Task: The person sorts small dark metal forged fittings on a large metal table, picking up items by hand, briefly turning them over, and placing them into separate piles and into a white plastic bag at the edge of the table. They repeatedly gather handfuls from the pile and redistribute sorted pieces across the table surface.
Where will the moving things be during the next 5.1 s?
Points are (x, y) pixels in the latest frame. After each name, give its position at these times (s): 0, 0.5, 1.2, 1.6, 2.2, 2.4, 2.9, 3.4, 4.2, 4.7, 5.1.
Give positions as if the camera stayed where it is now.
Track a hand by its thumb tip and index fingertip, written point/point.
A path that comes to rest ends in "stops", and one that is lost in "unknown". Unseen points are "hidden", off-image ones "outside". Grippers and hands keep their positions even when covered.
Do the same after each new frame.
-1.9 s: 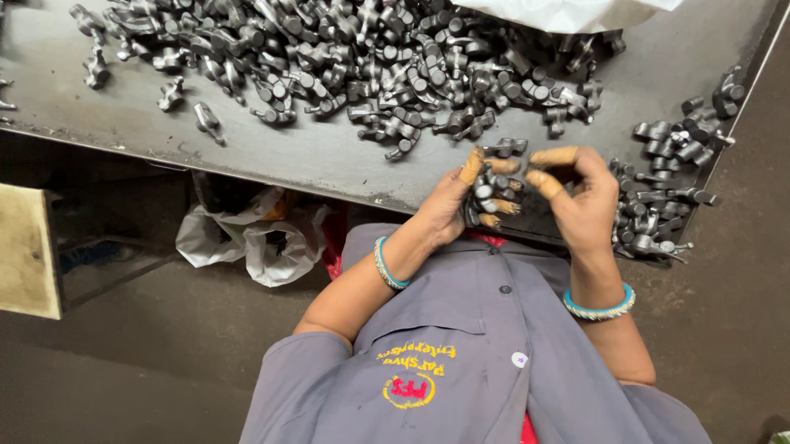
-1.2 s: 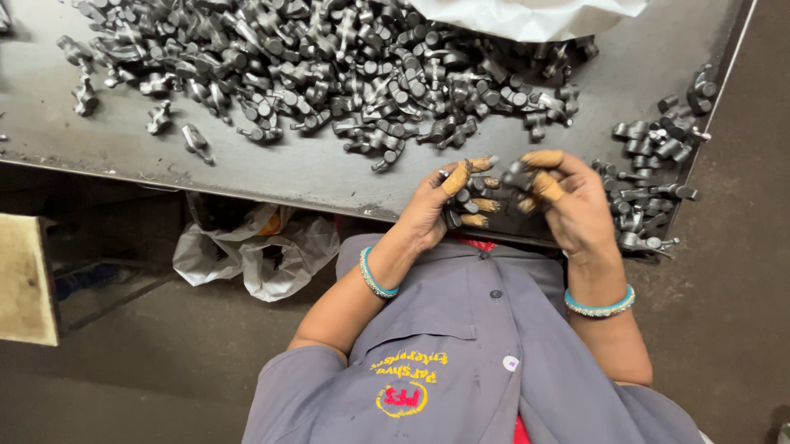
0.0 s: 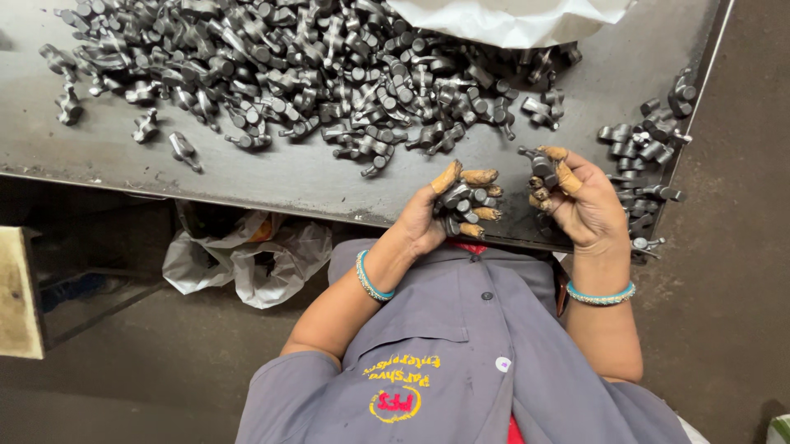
handful of dark metal fittings: (458, 205) (478, 166) hidden hidden hidden hidden hidden hidden hidden hidden hidden
dark metal fitting: (539, 112) (536, 109) (535, 157) (521, 171) hidden hidden hidden hidden hidden hidden hidden
dark metal fitting: hidden hidden hidden (501, 118) (505, 113) (508, 132) (533, 163) (495, 166) hidden hidden hidden
handful of dark metal fittings: hidden hidden hidden hidden hidden hidden (487, 164) (460, 186) (447, 187) (472, 192) (433, 175)
left hand: (451, 165)/(491, 176) (465, 118)/(511, 130) (516, 139)/(515, 87) (498, 180)/(499, 161) (447, 163)/(427, 130) (445, 165)/(419, 125) (487, 179)/(474, 148) (449, 147)/(478, 162) (470, 180)/(474, 177) (457, 150)/(492, 168) (419, 140)/(448, 150)
right hand: (562, 166)/(545, 152) (535, 138)/(544, 115) (548, 167)/(571, 137) (538, 176)/(545, 155) (488, 127)/(517, 101) (501, 146)/(523, 124) (547, 174)/(552, 157) (507, 173)/(511, 157) (512, 154)/(522, 133) (515, 184)/(514, 167) (500, 183)/(499, 159)

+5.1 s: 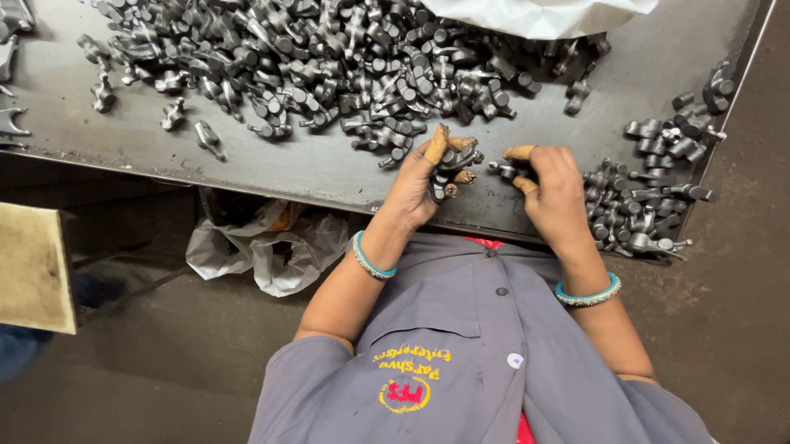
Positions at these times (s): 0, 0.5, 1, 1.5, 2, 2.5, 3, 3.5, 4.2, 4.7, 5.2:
handful of dark metal fittings: (451, 169) (484, 181) (472, 124) hidden hidden hidden hidden hidden hidden hidden hidden
dark metal fitting: hidden hidden hidden (528, 133) (528, 163) (525, 165) hidden hidden hidden hidden hidden
dark metal fitting: hidden hidden hidden hidden hidden hidden hidden hidden (511, 166) (499, 189) hidden
left hand: (438, 133)/(466, 143) (467, 143)/(501, 154) (451, 84)/(494, 86) unknown
right hand: (518, 179)/(519, 154) (532, 180)/(527, 154) (505, 119)/(493, 86) (516, 143)/(528, 120) (545, 173)/(561, 146) (540, 166)/(546, 141) (448, 147)/(451, 115) (427, 131)/(401, 120) (534, 172)/(542, 151) (508, 198)/(511, 179) (516, 175)/(505, 151)

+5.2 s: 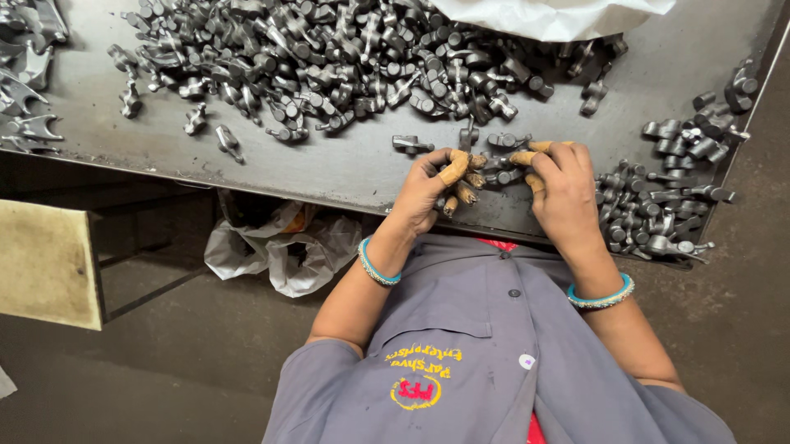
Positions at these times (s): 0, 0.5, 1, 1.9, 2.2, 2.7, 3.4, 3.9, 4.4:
handful of dark metal fittings: (449, 192) (456, 195) (477, 199) (485, 211) (469, 197) (480, 119) hidden hidden hidden
dark metal fitting: (506, 141) (506, 141) (501, 144) (521, 165) hidden hidden hidden hidden hidden
dark metal fitting: hidden hidden hidden hidden hidden (501, 148) (520, 148) (521, 160) hidden
left hand: (462, 161)/(475, 163) (473, 162)/(486, 164) (473, 166)/(491, 169) (493, 173)/(511, 190) (457, 151)/(491, 177) (450, 62)/(500, 65) (504, 94)/(506, 65) (476, 145)/(495, 139) (418, 153)/(396, 132)
right hand: (530, 177)/(519, 153) (550, 181)/(556, 158) (513, 163)/(510, 141) (541, 169)/(534, 143) (511, 190)/(507, 168) (506, 156)/(505, 142) (525, 159)/(540, 137) (532, 165)/(524, 148) (502, 119)/(512, 93)

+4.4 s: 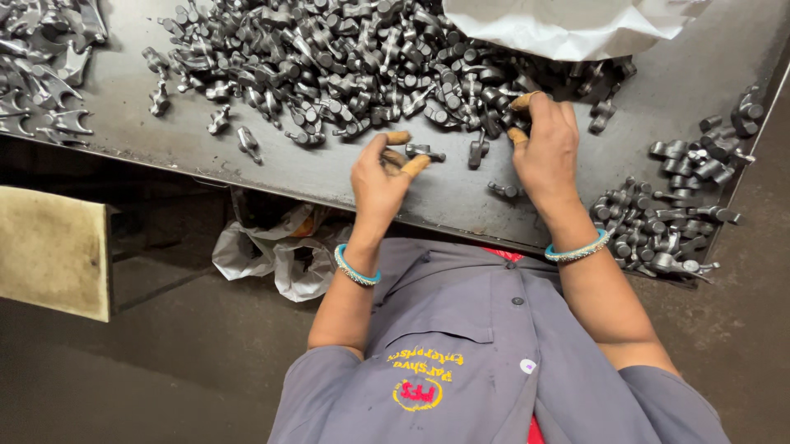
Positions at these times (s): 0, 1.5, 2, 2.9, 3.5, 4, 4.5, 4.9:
dark metal fitting: (422, 153) (472, 174) (473, 175) hidden hidden hidden hidden hidden
dark metal fitting: (478, 150) (478, 150) (478, 150) (498, 176) hidden hidden hidden hidden
dark metal fitting: (516, 120) (570, 182) (562, 176) (552, 162) (550, 175) hidden hidden hidden
dark metal fitting: hidden hidden hidden hidden hidden (531, 178) (585, 176) (585, 177)
handful of dark metal fittings: hidden hidden hidden (453, 186) (498, 189) (453, 185) (470, 192) (471, 193)
left hand: (428, 162)/(408, 141) (490, 175)/(485, 161) (490, 166)/(495, 166) (480, 181)/(484, 177) (501, 158)/(520, 167) (460, 161)/(477, 159) (479, 178)/(492, 173) (479, 179)/(488, 174)
right hand: (512, 133)/(523, 108) (588, 196)/(600, 173) (585, 179)/(569, 166) (569, 174)/(561, 149) (560, 186)/(563, 163) (546, 185)/(539, 159) (596, 189)/(585, 158) (596, 189)/(577, 163)

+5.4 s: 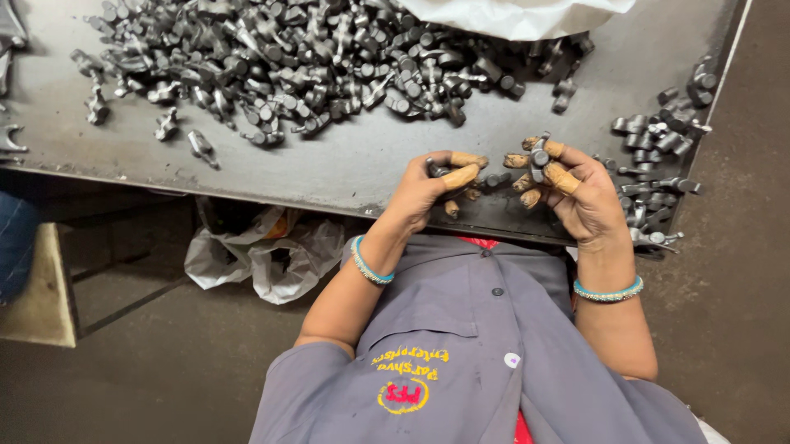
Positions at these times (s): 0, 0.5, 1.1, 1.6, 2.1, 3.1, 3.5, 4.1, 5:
dark metal fitting: (494, 181) (492, 184) (490, 187) (502, 175) (499, 175) (516, 162) hidden hidden hidden
dark metal fitting: (538, 159) (487, 167) hidden hidden hidden hidden hidden hidden hidden
handful of dark metal fittings: (444, 176) (442, 170) (403, 147) outside outside hidden hidden hidden hidden
handful of dark metal fittings: hidden hidden hidden hidden hidden (454, 179) (410, 141) (422, 150) (454, 171)
dark metal fitting: hidden hidden hidden hidden hidden hidden (467, 94) (486, 139) (530, 171)
left hand: (473, 169)/(481, 161) (473, 167)/(476, 156) (417, 130)/(419, 126) outside outside (462, 143)/(487, 146) (428, 122)/(425, 99) (450, 145)/(449, 123) (474, 164)/(486, 151)
right hand: (556, 171)/(535, 147) (493, 178)/(509, 142) (500, 204)/(495, 160) (519, 183)/(509, 157) (510, 185)/(506, 161) (533, 166)/(523, 149) (457, 114)/(462, 79) (490, 152)/(495, 131) (543, 168)/(541, 161)

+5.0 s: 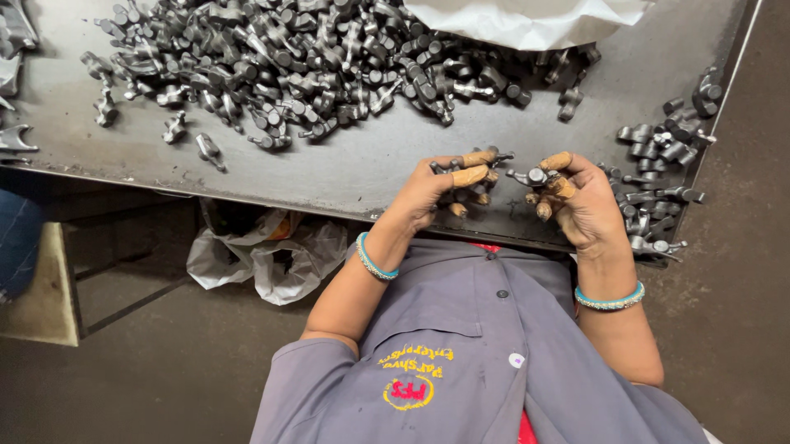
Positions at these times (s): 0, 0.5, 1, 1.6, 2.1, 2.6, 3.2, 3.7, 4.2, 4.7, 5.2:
handful of dark metal fittings: (459, 176) (439, 179) (433, 172) (465, 181) (508, 103) hidden hidden hidden hidden hidden hidden
dark metal fitting: (535, 178) (477, 160) hidden hidden hidden hidden hidden hidden hidden hidden hidden
dark metal fitting: hidden hidden (512, 156) (535, 166) (572, 146) hidden hidden hidden hidden hidden hidden
dark metal fitting: hidden (484, 183) (484, 183) (484, 183) (484, 183) (484, 183) (515, 175) (540, 176) (542, 179) hidden hidden
dark metal fitting: hidden hidden hidden hidden hidden hidden hidden hidden (518, 148) (531, 139) (537, 156)
left hand: (479, 170)/(491, 157) (429, 140)/(468, 147) (418, 137)/(456, 139) (455, 158)/(485, 156) (503, 64)/(525, 46) (537, 44)/(542, 12) (449, 132)/(451, 63) (460, 140)/(457, 88) (496, 173)/(489, 134) (472, 164)/(473, 165) (484, 159)/(486, 152)
right hand: (547, 175)/(545, 168) (497, 167)/(502, 142) (508, 161)/(519, 141) (550, 156)/(535, 150) (548, 144)/(574, 128) (527, 183)/(532, 152) (513, 187)/(513, 171) (555, 180)/(557, 156) (551, 181)/(558, 168) (523, 159)/(541, 125) (548, 164)/(554, 144)

